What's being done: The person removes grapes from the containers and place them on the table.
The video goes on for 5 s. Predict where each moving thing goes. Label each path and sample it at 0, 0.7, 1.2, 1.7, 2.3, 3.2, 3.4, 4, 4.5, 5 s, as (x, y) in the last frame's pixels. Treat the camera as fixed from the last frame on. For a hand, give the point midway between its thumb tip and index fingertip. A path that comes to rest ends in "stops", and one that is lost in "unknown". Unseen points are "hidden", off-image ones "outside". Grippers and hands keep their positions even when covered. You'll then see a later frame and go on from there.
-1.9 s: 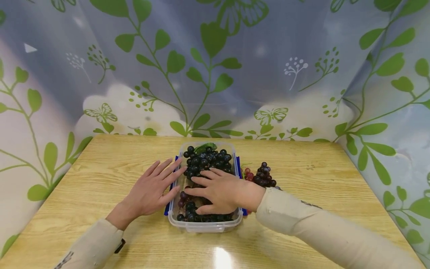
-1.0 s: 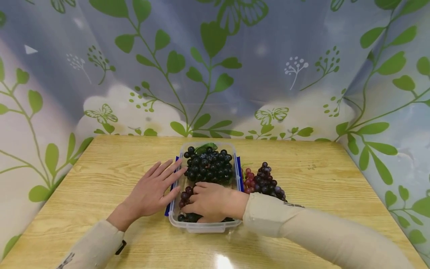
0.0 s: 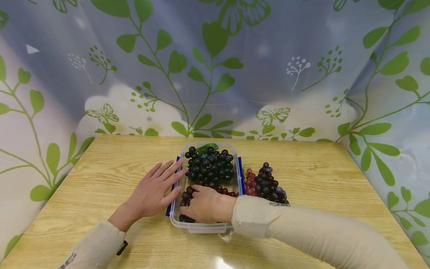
blue-black grape bunch: (200, 218) (200, 218) (200, 217) (201, 217) (203, 214) (212, 192) (212, 182) (236, 158) (269, 152) (288, 161)
right hand: (189, 212) (187, 212) (188, 212) (191, 212) (196, 204) (206, 178) (209, 169) (233, 144) (264, 137) (284, 146)

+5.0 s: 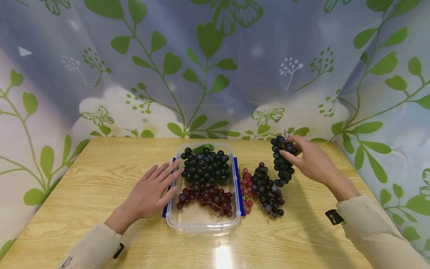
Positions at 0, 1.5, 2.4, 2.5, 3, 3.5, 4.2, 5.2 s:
blue-black grape bunch: (283, 161) (284, 189) stops
right hand: (279, 145) (277, 169) (272, 169) (273, 169) (283, 163) (286, 161) (272, 162) (240, 163)

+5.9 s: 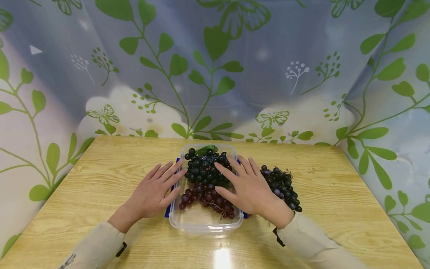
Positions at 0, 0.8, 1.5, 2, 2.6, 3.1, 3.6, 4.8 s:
right hand: (216, 174) (208, 187) (208, 189) (208, 190) (208, 190) (206, 190) (207, 193) (208, 189)

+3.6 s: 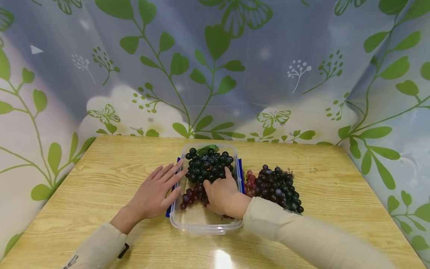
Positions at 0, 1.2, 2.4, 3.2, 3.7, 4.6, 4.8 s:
dark red grape bunch: (209, 197) (209, 196) (210, 198) (213, 185) (217, 179) (241, 158) (253, 152)
right hand: (208, 193) (209, 189) (213, 188) (213, 177) (217, 170) (242, 151) (255, 147)

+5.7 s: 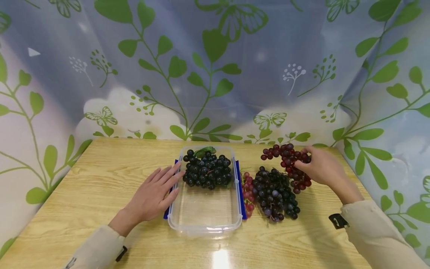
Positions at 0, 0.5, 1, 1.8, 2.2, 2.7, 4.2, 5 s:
dark red grape bunch: (292, 158) (300, 169) (300, 180) (297, 180) (297, 179) (297, 180) hidden (300, 180)
right hand: (293, 156) (301, 167) (299, 175) (295, 178) (295, 177) (296, 176) (269, 167) (250, 166)

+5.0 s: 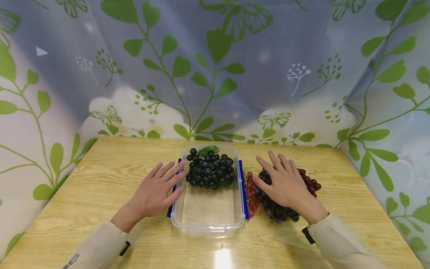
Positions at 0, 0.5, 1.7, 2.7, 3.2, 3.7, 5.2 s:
right hand: (253, 166) (245, 157) unknown

